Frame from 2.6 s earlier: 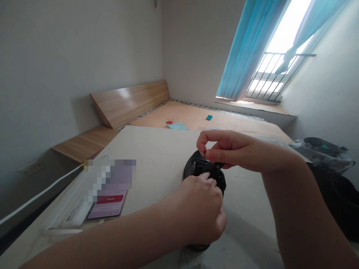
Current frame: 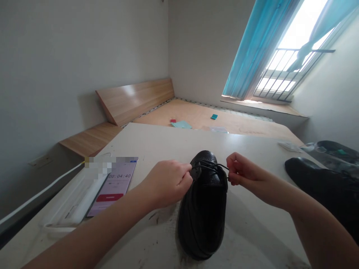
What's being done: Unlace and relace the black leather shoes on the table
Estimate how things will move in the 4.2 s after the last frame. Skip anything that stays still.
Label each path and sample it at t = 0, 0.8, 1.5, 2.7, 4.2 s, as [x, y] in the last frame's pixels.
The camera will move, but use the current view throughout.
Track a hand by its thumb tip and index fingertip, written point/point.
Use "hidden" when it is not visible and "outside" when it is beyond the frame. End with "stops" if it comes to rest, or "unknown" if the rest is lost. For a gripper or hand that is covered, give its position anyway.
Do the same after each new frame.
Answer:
left hand: [188, 172]/[185, 182] [191, 170]/[191, 173] [193, 170]/[200, 167] [194, 171]/[199, 170] [220, 144]/[213, 146]
right hand: [226, 173]/[231, 175] [222, 176]/[218, 174] [221, 175]/[216, 169] [224, 178]/[224, 180] [210, 156]/[211, 162]

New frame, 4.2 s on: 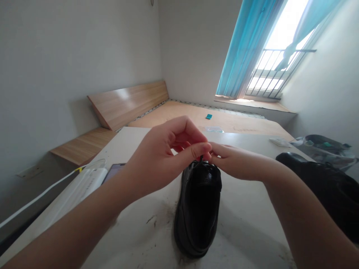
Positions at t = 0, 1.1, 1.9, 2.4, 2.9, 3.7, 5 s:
black leather shoe: [199, 204] [199, 204] [199, 204] [205, 184] [202, 190] [198, 196] [197, 216]
black shoelace: [202, 161] [204, 165] [200, 158] [200, 156] [189, 176] [212, 170] [197, 153]
left hand: [207, 146]/[201, 148] [211, 145]/[202, 145] [205, 135]/[199, 139] [239, 256]/[204, 221] unknown
right hand: [202, 157]/[204, 163] [207, 154]/[209, 161] [193, 141]/[203, 146] [193, 142]/[202, 150] [189, 161]/[200, 177] [201, 104]/[223, 130] [213, 115]/[213, 115]

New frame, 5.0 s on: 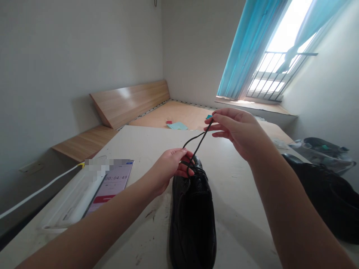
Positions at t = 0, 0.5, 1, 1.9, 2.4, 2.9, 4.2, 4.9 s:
black shoelace: [195, 152] [196, 161] [208, 162] [195, 175] [198, 174] [200, 175] [200, 170] [197, 177]
left hand: [189, 151]/[193, 158] [208, 156]/[210, 163] [204, 163]/[210, 165] [163, 172]/[152, 181] [193, 180]/[186, 182] [196, 179]/[180, 188] [199, 169]/[202, 170] [200, 167]/[201, 170]
right hand: [211, 115]/[211, 116] [201, 186]/[197, 191] [197, 166]/[201, 175] [217, 162]/[217, 175] [205, 175]/[207, 177] [203, 175]/[212, 183] [204, 171]/[201, 172] [197, 176]/[197, 176]

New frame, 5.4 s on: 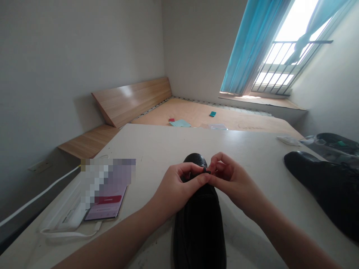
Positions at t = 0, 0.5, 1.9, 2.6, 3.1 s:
black shoelace: [205, 173] [200, 182] [209, 177] [204, 175] [203, 173]
left hand: [210, 176]/[207, 176] [209, 171]/[207, 178] [200, 179]/[202, 180] [194, 178]/[192, 178] [194, 181]/[189, 185]
right hand: [201, 177]/[210, 172] [208, 180]/[202, 182] [208, 173]/[204, 178] [212, 173]/[205, 172] [212, 167]/[208, 171]

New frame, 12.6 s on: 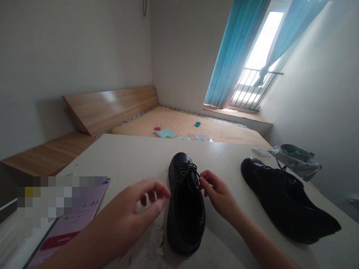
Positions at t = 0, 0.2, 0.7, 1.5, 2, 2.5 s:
black shoelace: [188, 171] [191, 170] [187, 162] [197, 159] [181, 170] [178, 179]
left hand: [164, 201]/[166, 195] [183, 178]/[184, 166] [184, 178]/[185, 174] [184, 175]/[190, 174] [172, 127]/[184, 152] [180, 149]/[181, 162]
right hand: [198, 177]/[200, 184] [204, 172]/[204, 184] [193, 129]/[199, 147] [212, 114]/[213, 133] [204, 125]/[208, 140] [191, 177]/[189, 173]

